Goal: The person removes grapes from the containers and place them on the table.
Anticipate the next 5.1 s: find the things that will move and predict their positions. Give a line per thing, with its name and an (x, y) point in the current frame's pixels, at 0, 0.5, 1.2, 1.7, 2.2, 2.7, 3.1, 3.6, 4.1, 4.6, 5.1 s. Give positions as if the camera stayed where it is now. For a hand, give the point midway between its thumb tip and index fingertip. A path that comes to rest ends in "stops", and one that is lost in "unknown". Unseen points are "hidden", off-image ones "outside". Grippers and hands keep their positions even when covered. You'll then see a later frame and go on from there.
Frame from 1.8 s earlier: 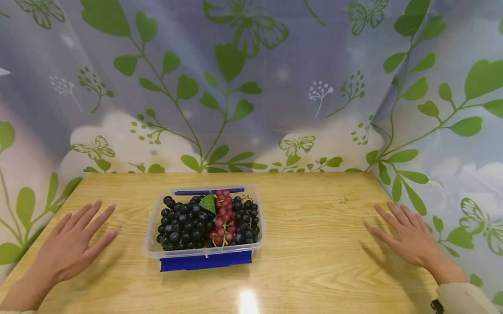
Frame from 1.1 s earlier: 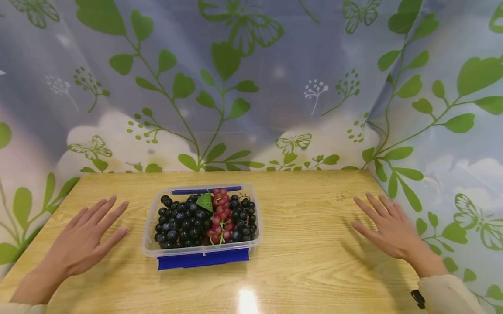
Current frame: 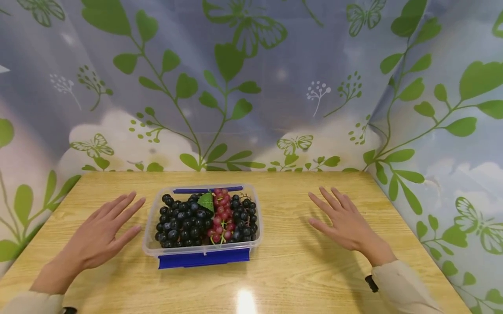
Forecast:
left hand: (148, 212) (153, 213) (159, 213) (163, 213) stops

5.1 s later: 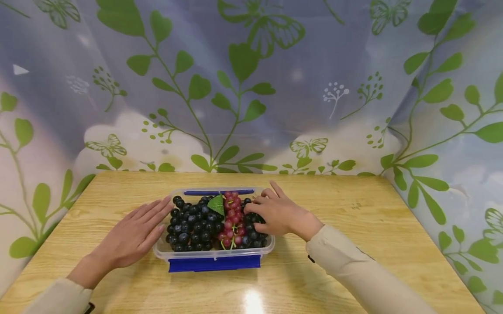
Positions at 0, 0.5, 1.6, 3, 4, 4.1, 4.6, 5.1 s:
small black grape bunch: (252, 222) (252, 221) (254, 213) (295, 214) (283, 230) (282, 229) (280, 231) (280, 233)
right hand: (249, 215) (248, 215) (249, 203) (294, 196) (277, 213) (275, 212) (270, 212) (269, 213)

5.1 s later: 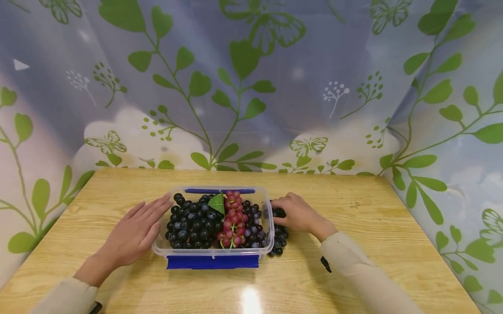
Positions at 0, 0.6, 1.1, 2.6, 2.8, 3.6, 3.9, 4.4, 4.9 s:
right hand: (268, 212) (270, 212) (272, 211) (251, 193) (243, 194) (231, 204) stops

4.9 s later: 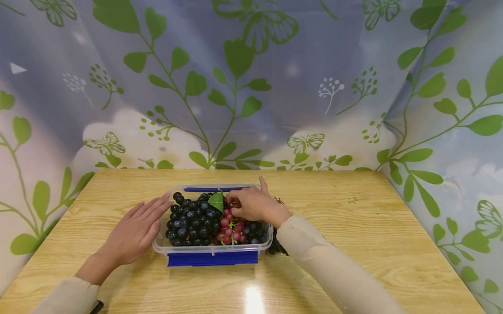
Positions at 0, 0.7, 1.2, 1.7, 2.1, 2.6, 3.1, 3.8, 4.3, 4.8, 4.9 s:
bright red grape bunch: (231, 220) (238, 217) (258, 200) (284, 197) (302, 209) (308, 222) (294, 221) (289, 221) stops
right hand: (230, 204) (240, 196) (260, 180) (286, 179) (301, 192) (305, 208) (292, 208) (285, 206) (285, 205) (285, 199) (284, 197)

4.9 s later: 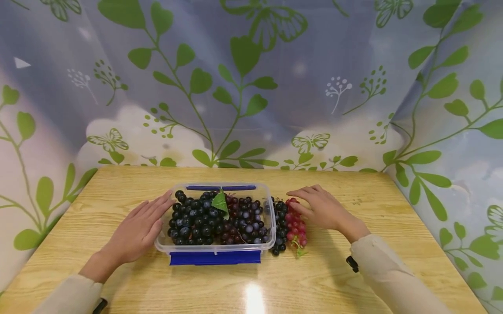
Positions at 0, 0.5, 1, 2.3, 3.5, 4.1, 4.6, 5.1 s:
right hand: (288, 197) (271, 197) (250, 210) (242, 226) (245, 223) (245, 224) (245, 216) (245, 201)

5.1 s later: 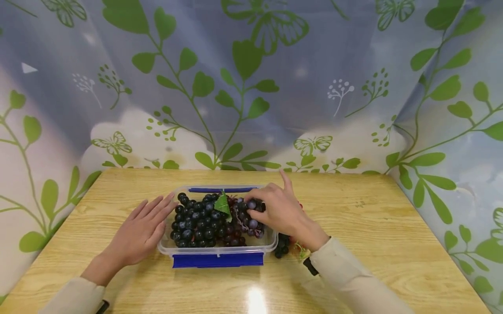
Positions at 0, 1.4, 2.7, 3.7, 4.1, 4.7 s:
dark purple grape bunch: (251, 215) (313, 190) (314, 220) stops
right hand: (247, 204) (313, 180) (315, 217) (315, 221) (316, 221) (316, 217)

